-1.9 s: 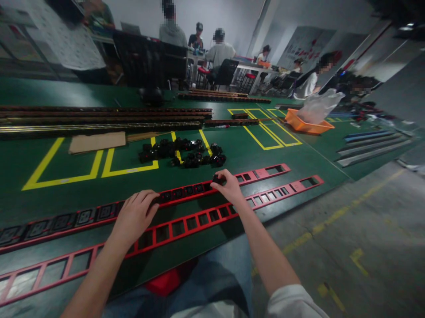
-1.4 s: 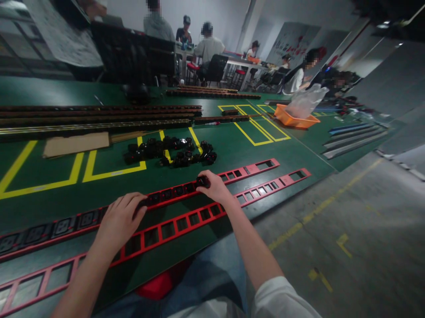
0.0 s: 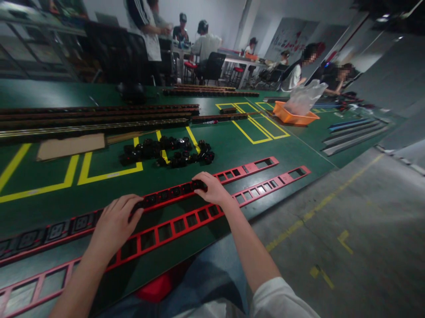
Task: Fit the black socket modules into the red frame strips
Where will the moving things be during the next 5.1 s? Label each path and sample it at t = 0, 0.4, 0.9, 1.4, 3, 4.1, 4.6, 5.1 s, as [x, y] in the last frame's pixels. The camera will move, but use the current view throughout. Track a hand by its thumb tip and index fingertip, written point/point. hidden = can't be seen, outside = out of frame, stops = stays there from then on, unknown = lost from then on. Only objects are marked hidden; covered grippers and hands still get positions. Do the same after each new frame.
black socket module: hidden hidden hidden hidden [210, 164] [218, 168] [209, 181] [207, 183]
left hand: [141, 209]/[142, 201] [141, 208]/[142, 200] [142, 210]/[143, 201] [141, 213]/[144, 203] [197, 189]/[197, 182] stops
right hand: [196, 190]/[191, 181] [196, 190]/[191, 182] [200, 191]/[191, 183] [200, 192]/[188, 179] [211, 167]/[205, 161] [216, 172]/[212, 164] [206, 188]/[203, 179] [206, 189]/[203, 181]

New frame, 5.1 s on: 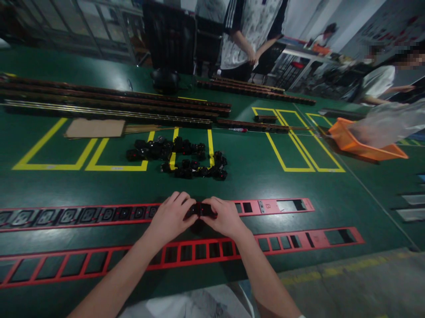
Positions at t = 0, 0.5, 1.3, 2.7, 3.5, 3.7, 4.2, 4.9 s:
red frame strip with sockets: [139, 212] [139, 212] [139, 212] [139, 212] [139, 212] [138, 213] [140, 205] [140, 204]
black socket module: hidden hidden hidden [205, 162] [221, 202] [219, 206] [219, 197] [217, 199]
left hand: [193, 213]/[194, 206] [193, 213]/[195, 205] [193, 214]/[195, 204] [194, 213]/[194, 204] [194, 216]/[195, 204] [193, 217]/[196, 202] [190, 207]/[194, 195] [190, 208]/[193, 194]
right hand: [202, 217]/[202, 205] [200, 218]/[201, 205] [203, 215]/[202, 204] [205, 168]/[200, 156] [217, 207]/[216, 193] [216, 209]/[214, 197] [218, 202]/[211, 190] [214, 204]/[210, 195]

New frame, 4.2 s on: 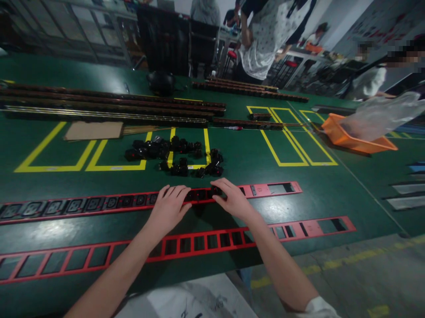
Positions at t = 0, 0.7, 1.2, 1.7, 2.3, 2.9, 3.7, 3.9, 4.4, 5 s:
red frame strip with sockets: [141, 201] [139, 203] [134, 218] stops
black socket module: hidden hidden hidden hidden hidden hidden hidden hidden [225, 176] [234, 170]
left hand: [189, 202]/[192, 190] [189, 203]/[191, 190] [189, 203]/[191, 190] [189, 203]/[191, 191] [188, 203]/[192, 191] [189, 203]/[192, 191] [189, 203]/[192, 190] [188, 203]/[192, 190] [187, 203]/[192, 190] [213, 197]/[215, 192]
right hand: [215, 196]/[208, 185] [212, 198]/[208, 190] [211, 198]/[207, 188] [213, 200]/[209, 190] [212, 198]/[208, 189] [211, 198]/[208, 190] [211, 198]/[207, 190] [216, 187]/[212, 179] [224, 179]/[223, 172] [233, 172]/[232, 165]

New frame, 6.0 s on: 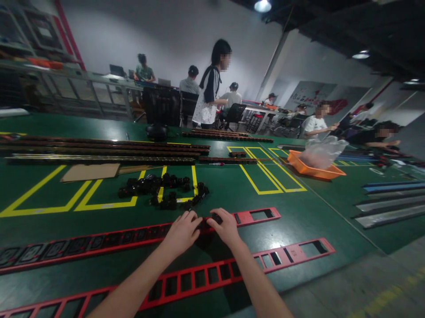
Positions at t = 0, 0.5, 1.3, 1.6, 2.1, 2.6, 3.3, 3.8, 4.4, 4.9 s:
left hand: [197, 229]/[202, 221] [197, 229]/[202, 220] [197, 229]/[202, 222] [197, 229]/[202, 222] [197, 229]/[202, 222] [197, 229]/[202, 222] [197, 229]/[203, 220] [200, 232]/[210, 222] [204, 237]/[214, 226] [205, 238]/[216, 225]
right hand: [209, 218]/[210, 213] [207, 224]/[208, 214] [205, 225]/[207, 212] [208, 223]/[208, 212] [203, 230]/[205, 219] [204, 229]/[204, 219] [208, 225]/[205, 218] [212, 224]/[206, 220] [192, 203]/[186, 196] [194, 202]/[189, 196]

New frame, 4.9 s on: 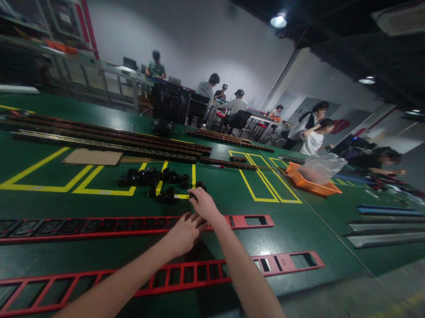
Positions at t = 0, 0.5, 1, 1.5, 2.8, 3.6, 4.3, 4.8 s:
black socket module: [193, 194] [221, 211] [217, 218] [216, 220] stops
left hand: [199, 236]/[211, 225] [198, 236]/[209, 227] [196, 233]/[206, 226] [195, 231]/[205, 223] [194, 231]/[204, 222] [193, 231]/[203, 223] [194, 230]/[204, 222] [193, 228]/[199, 218]
right hand: [192, 199]/[188, 193] [219, 215]/[220, 210] [213, 220]/[215, 207] [212, 218]/[213, 218] [210, 224]/[209, 215] stops

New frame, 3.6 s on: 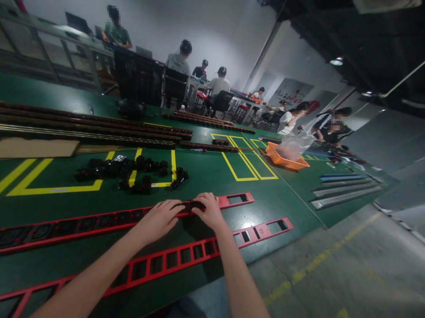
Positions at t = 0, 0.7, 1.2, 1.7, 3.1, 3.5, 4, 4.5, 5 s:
black socket module: hidden hidden hidden hidden [164, 192] [172, 204] [208, 197] [207, 202] [206, 203]
left hand: [175, 217]/[185, 208] [176, 216]/[186, 207] [175, 214]/[181, 203] [176, 214]/[178, 203] [163, 194]/[168, 188] [168, 199]/[174, 199] [172, 208]/[177, 205] stops
right hand: [192, 209]/[193, 202] [196, 207]/[191, 202] [194, 209]/[190, 202] [202, 200]/[202, 207] [193, 200]/[190, 194] [178, 211]/[169, 196] [205, 202]/[203, 192] [207, 206]/[202, 196] [206, 208]/[201, 199]

